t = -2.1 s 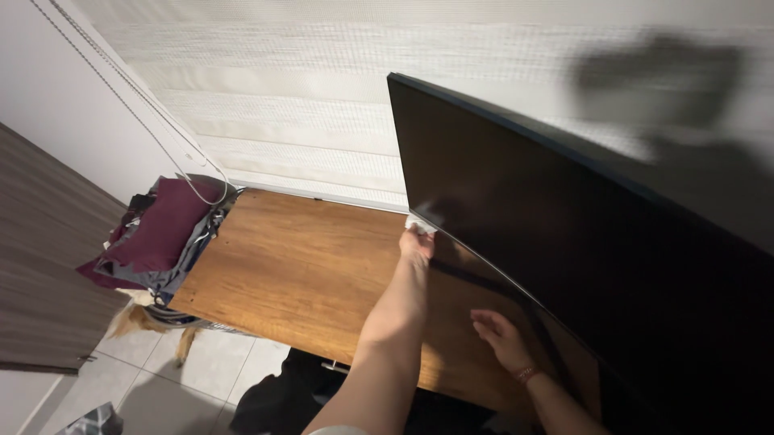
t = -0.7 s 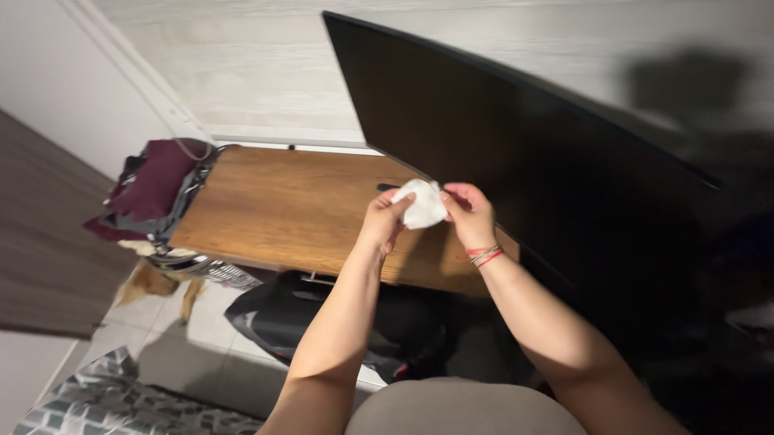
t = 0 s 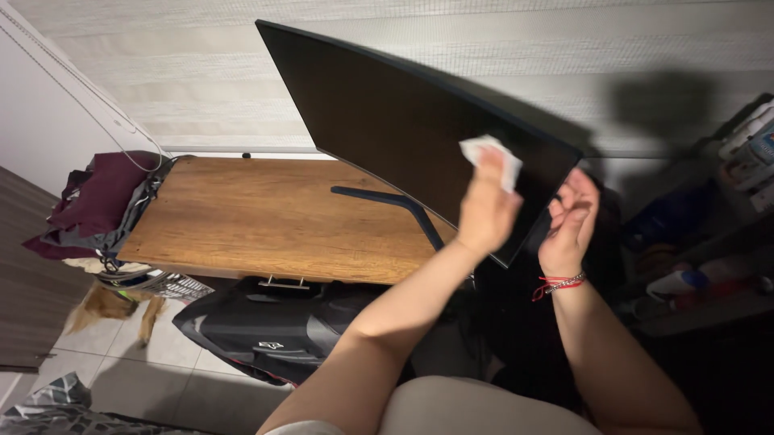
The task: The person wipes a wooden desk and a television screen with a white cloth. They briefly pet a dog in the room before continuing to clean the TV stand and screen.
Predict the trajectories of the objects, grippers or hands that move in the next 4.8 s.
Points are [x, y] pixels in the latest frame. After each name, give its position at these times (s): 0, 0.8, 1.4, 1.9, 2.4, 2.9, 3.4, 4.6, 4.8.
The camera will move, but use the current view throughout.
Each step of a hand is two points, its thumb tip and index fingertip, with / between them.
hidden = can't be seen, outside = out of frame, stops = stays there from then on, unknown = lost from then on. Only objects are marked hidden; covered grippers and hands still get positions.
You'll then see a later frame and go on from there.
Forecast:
white cloth: [491, 158] [514, 130] [528, 131] [548, 183] [536, 187] [449, 130] [420, 108] [424, 149] [452, 167]
left hand: [501, 185]/[484, 150] [534, 195]/[528, 130] [540, 203]/[535, 137] [549, 251]/[559, 194] [537, 235]/[528, 175] [478, 170]/[454, 127] [459, 138]/[427, 104] [434, 149]/[427, 140] [474, 175]/[454, 159]
right hand: [587, 212]/[584, 168] [616, 202]/[572, 166] [623, 199]/[569, 175] [622, 195]/[567, 168] [607, 195]/[561, 169] [619, 195]/[550, 162] [618, 196]/[548, 166] [616, 198]/[545, 171] [614, 196]/[542, 168]

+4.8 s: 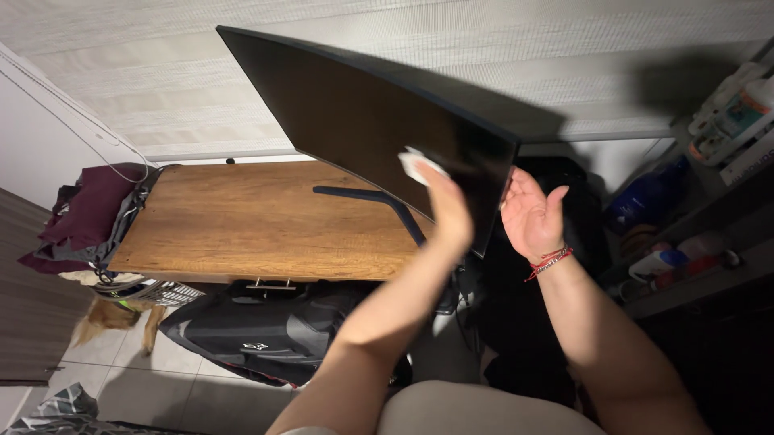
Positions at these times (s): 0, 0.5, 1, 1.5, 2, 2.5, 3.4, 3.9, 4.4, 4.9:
white cloth: [418, 166] [390, 161] [432, 191] [488, 237] [447, 227] [411, 209] [417, 201] [391, 184] [391, 180] [382, 171]
left hand: [438, 173]/[422, 157] [399, 164]/[400, 157] [435, 192]/[453, 176] [501, 255]/[486, 226] [447, 227]/[452, 221] [409, 204]/[422, 203] [441, 217]/[420, 197] [368, 178]/[394, 175] [360, 158]/[393, 179] [326, 164]/[358, 177]
right hand: [569, 186]/[502, 162] [578, 183]/[503, 165] [538, 198]/[484, 188] [536, 196]/[485, 186] [530, 200]/[481, 189] [528, 203]/[477, 194] [411, 225]/[409, 217] [409, 214]/[405, 207] [390, 209]/[386, 191] [399, 200]/[387, 179]

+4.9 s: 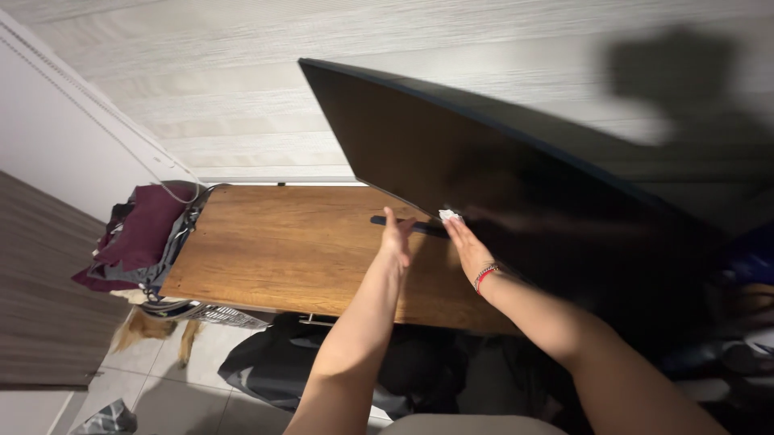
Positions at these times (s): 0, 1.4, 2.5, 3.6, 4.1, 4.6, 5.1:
white cloth: [449, 216] [380, 183] [432, 205] [387, 171] [491, 225] [459, 188] [382, 141]
left hand: [386, 206]/[416, 217] [318, 224]/[350, 225] [355, 227]/[383, 225] [361, 209]/[363, 202] [495, 266]/[496, 237] [470, 224]/[463, 192] [391, 165]/[391, 147]
right hand: [469, 251]/[455, 226] [403, 215]/[388, 193] [456, 239]/[434, 214] [407, 201]/[390, 178] [514, 278]/[498, 238] [481, 218]/[462, 191] [405, 169]/[384, 148]

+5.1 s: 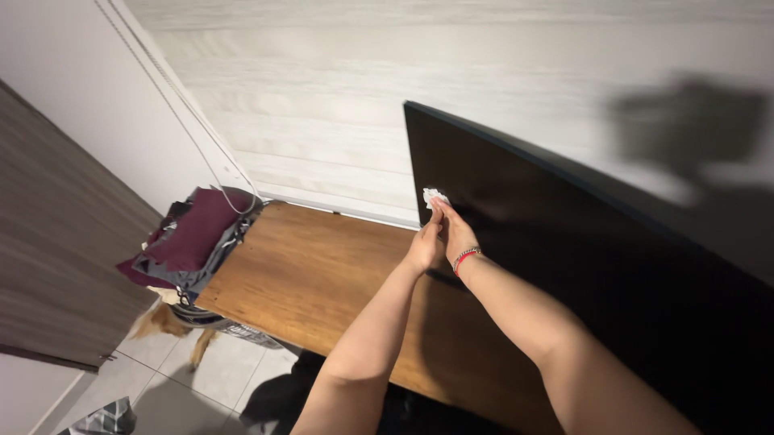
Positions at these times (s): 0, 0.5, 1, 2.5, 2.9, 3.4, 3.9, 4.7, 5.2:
white cloth: [434, 197] [433, 195] [523, 280] [419, 176] [473, 222] [619, 336] [516, 239] [420, 150] [506, 207]
left hand: [437, 223]/[440, 204] [436, 221]/[440, 209] [525, 326]/[533, 301] [420, 201]/[422, 186] [477, 253]/[482, 234] [638, 429]/[636, 381] [516, 291]/[526, 265] [419, 177]/[423, 164] [508, 250]/[516, 231]
right hand: [450, 230]/[434, 204] [454, 224]/[440, 203] [543, 315]/[532, 285] [435, 204]/[421, 181] [497, 251]/[482, 228] [636, 406]/[615, 350] [526, 291]/[516, 250] [431, 188]/[418, 160] [518, 260]/[504, 219]

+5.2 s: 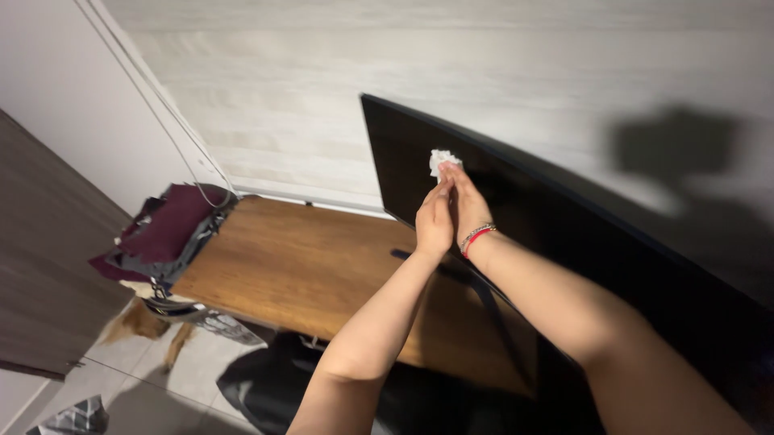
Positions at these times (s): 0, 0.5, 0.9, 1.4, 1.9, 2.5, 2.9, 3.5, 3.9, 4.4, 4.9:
white cloth: [444, 162] [578, 242] [533, 201] [410, 142] [376, 130] [445, 162] [552, 231] [457, 156] [387, 116] [378, 113] [462, 166]
left hand: [441, 191]/[450, 178] [570, 293]/[587, 278] [529, 245]/[543, 231] [402, 160]/[416, 157] [365, 152]/[376, 146] [440, 195]/[450, 183] [546, 285]/[562, 268] [449, 194]/[460, 175] [388, 150]/[392, 131] [378, 150]/[384, 130] [450, 206]/[463, 188]
right hand: [456, 205]/[443, 172] [580, 305]/[575, 251] [542, 258]/[534, 212] [421, 178]/[411, 147] [384, 164]/[375, 139] [452, 204]/[446, 168] [554, 290]/[552, 240] [467, 206]/[460, 168] [399, 153]/[386, 123] [391, 155]/[377, 124] [469, 217]/[462, 177]

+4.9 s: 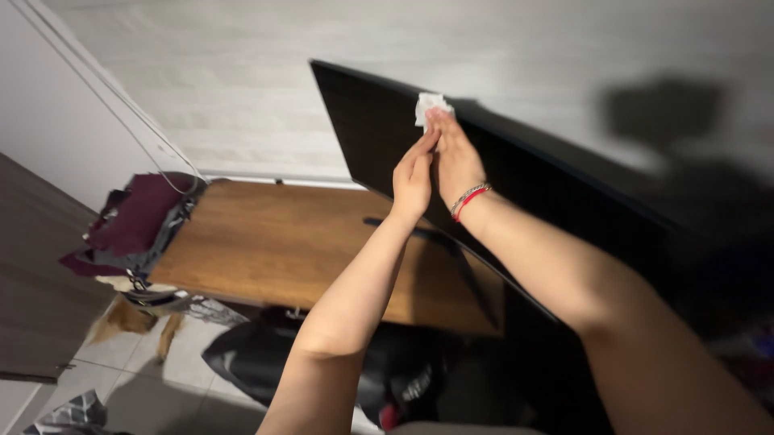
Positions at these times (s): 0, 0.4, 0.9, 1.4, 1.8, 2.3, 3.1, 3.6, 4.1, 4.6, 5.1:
white cloth: [432, 109] [512, 146] [601, 178] hidden hidden hidden [501, 212] [495, 155] [466, 124] stops
black curved monitor: [478, 187] [478, 187] [478, 187] [457, 165] [460, 171] [449, 182] [437, 197] [438, 191] [407, 193] [400, 203] [399, 198]
left hand: [425, 153]/[435, 133] [489, 195]/[511, 174] [469, 202]/[483, 186] [678, 270]/[657, 190] [655, 262]/[649, 191] [602, 283]/[595, 212] [558, 294]/[559, 213] [495, 150]/[497, 132] [455, 122]/[450, 116] stops
right hand: [444, 162]/[433, 121] [518, 207]/[513, 161] [616, 180]/[618, 177] [579, 219]/[559, 214] [580, 228]/[558, 232] [531, 251]/[528, 254] [518, 211]/[514, 205] [503, 142]/[494, 135] [461, 215]/[444, 201] [450, 213]/[440, 208] [450, 220]/[434, 209]

